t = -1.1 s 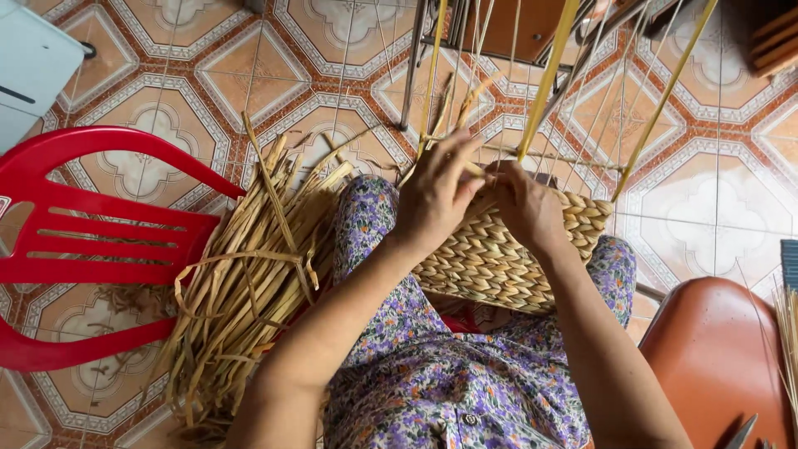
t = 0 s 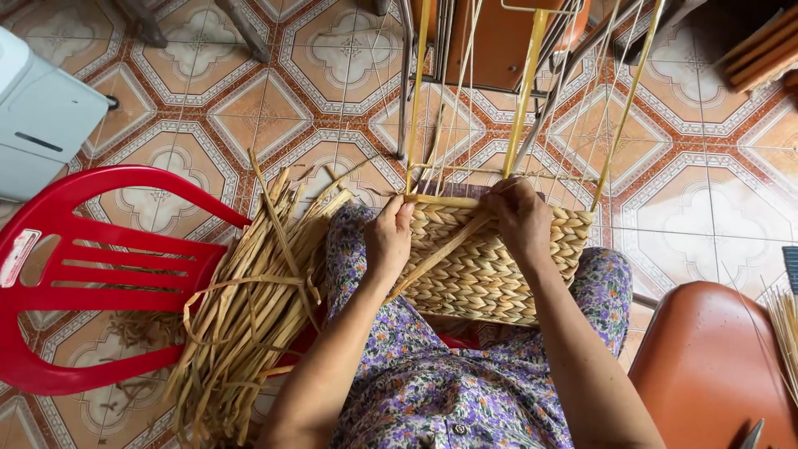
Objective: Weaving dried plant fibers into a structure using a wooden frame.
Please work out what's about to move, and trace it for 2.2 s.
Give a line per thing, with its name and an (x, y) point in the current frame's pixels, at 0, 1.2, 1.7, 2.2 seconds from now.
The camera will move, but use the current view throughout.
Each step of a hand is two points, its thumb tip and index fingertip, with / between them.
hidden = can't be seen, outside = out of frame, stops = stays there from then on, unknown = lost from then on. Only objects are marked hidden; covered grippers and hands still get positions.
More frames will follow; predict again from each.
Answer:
dried fiber weaving strand: (436, 256) (453, 196) (411, 147) (439, 206)
left hand: (409, 202)/(410, 202) (449, 192)/(444, 183) (471, 165)/(478, 174) (428, 206)/(417, 203)
right hand: (492, 195)/(495, 192) (475, 205)/(475, 194) (485, 193)/(482, 190) (473, 195)/(477, 193)

